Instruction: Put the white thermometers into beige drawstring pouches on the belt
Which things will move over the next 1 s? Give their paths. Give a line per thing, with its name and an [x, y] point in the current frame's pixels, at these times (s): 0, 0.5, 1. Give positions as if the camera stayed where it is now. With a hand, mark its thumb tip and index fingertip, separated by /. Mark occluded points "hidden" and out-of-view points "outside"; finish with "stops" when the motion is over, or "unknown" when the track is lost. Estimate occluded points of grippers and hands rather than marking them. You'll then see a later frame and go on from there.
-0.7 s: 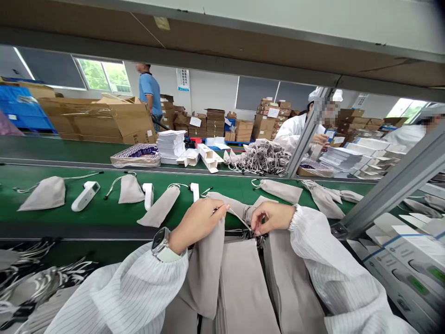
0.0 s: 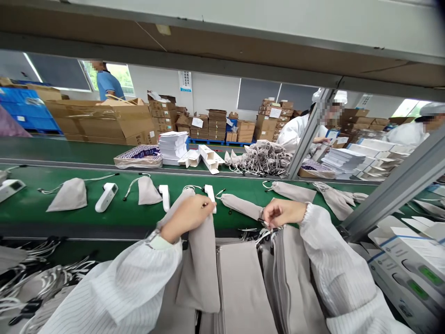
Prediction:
white thermometer: [210, 196] [210, 196] [225, 191]
beige drawstring pouch: [200, 262] [251, 229] [292, 203]
left hand: [217, 202]/[209, 216] [264, 204]/[259, 190] [217, 265]/[232, 264]

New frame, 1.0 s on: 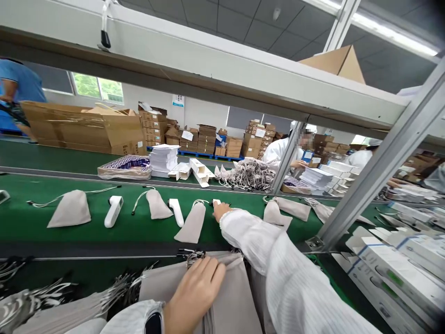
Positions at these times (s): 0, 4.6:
white thermometer: [177, 212] [244, 210]
left hand: [209, 277]/[223, 276] [217, 273]/[223, 268]
right hand: [211, 210]/[213, 206] [238, 213]/[248, 195]

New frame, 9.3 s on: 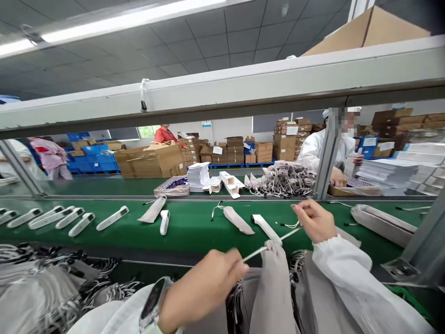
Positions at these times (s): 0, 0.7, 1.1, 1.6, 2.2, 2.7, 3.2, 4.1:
white thermometer: [266, 228] [266, 228] [279, 222] [301, 229] hidden hidden hidden hidden
white thermometer: [164, 222] [164, 222] [164, 222] [164, 222] [164, 222] [164, 222] [164, 222] [252, 218]
beige drawstring pouch: [273, 292] [314, 232] hidden hidden hidden hidden hidden hidden
beige drawstring pouch: hidden [269, 320] [269, 320] [286, 301] [261, 288] [276, 306] [279, 232] hidden
left hand: [245, 257]/[242, 268] [256, 296]/[266, 290] [258, 294]/[251, 308] [281, 262]/[272, 275] [264, 242]/[261, 251] [259, 243]/[270, 262] [259, 293]/[263, 291] [272, 269]/[262, 272]
right hand: [287, 213]/[287, 217] [303, 225]/[304, 214] [287, 209]/[293, 198] [287, 215]/[287, 207] [269, 239]/[265, 257] [291, 236]/[276, 236] [266, 198]/[268, 199] [266, 203]/[281, 173]

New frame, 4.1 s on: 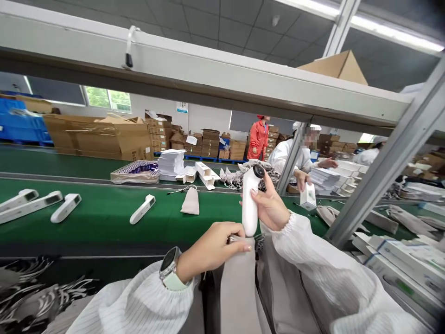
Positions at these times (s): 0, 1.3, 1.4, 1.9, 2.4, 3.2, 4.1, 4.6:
white thermometer: [143, 209] [143, 209] [143, 209] [143, 209] [143, 209] [143, 209] [257, 211] [266, 209]
beige drawstring pouch: [238, 288] [320, 267] [322, 266] [299, 268] [305, 271] hidden hidden hidden
beige drawstring pouch: hidden hidden hidden hidden hidden [253, 300] [267, 298] [257, 300]
left hand: [253, 246]/[244, 249] [264, 252]/[261, 260] [262, 248]/[262, 260] [264, 245]/[263, 268] [265, 260]/[260, 244] [245, 263]/[241, 255] [245, 254]/[238, 261] [254, 252]/[249, 258]
right hand: [253, 190]/[264, 167] [303, 210]/[285, 207] [305, 211]/[286, 207] [286, 222]/[271, 216] [316, 225]/[295, 214] [218, 198]/[220, 197] [264, 197]/[265, 187] [274, 194]/[275, 180]

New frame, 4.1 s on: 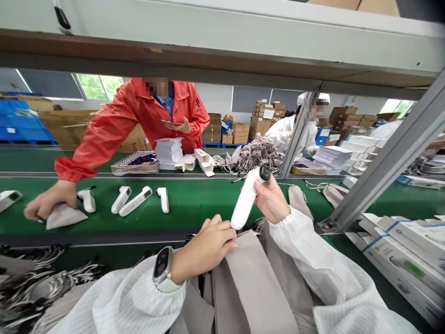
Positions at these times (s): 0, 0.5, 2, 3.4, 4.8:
beige drawstring pouch: [257, 283] [246, 286] [256, 190] hidden hidden
beige drawstring pouch: hidden hidden [234, 291] [217, 288] [274, 202]
left hand: [236, 241]/[229, 248] [243, 241]/[238, 246] [226, 241]/[229, 236] [224, 209]/[226, 216] [217, 251]/[223, 247]
right hand: [255, 182]/[257, 171] [265, 179]/[268, 163] [256, 171]/[256, 169] [228, 207]/[226, 224] [267, 184]/[271, 181]

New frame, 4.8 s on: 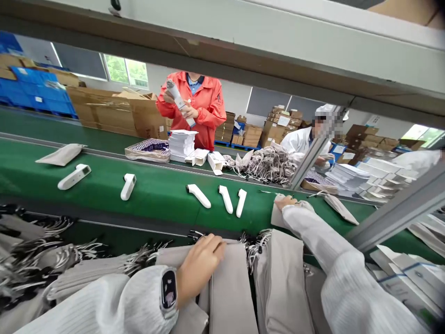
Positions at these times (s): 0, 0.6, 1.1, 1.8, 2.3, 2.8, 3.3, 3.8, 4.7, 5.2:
white thermometer: [241, 202] [252, 188] hidden hidden hidden hidden hidden hidden hidden hidden
white thermometer: [226, 199] [226, 199] [226, 199] [226, 199] [262, 190] [254, 210] hidden hidden hidden hidden
white thermometer: [199, 195] [199, 195] [199, 195] [199, 195] [199, 195] [199, 195] [199, 195] [199, 195] [265, 193] [245, 218]
beige drawstring pouch: [231, 289] [230, 291] [210, 289] [287, 209] hidden hidden hidden hidden hidden hidden
beige drawstring pouch: hidden hidden hidden [230, 294] [230, 294] [238, 299] [223, 298] hidden hidden hidden
left hand: [220, 254]/[226, 251] [232, 252]/[227, 261] [228, 234]/[223, 240] [221, 256]/[222, 254] [225, 256]/[219, 262] [238, 246]/[233, 255] [239, 240]/[231, 242] [263, 223]/[265, 221] [218, 257]/[223, 258] [215, 259]/[225, 254]
right hand: [277, 193]/[282, 191] [251, 182]/[256, 174] [251, 232]/[243, 236] [278, 190]/[286, 184] [266, 179]/[270, 172] [260, 192]/[264, 186] [249, 231]/[241, 241] unknown

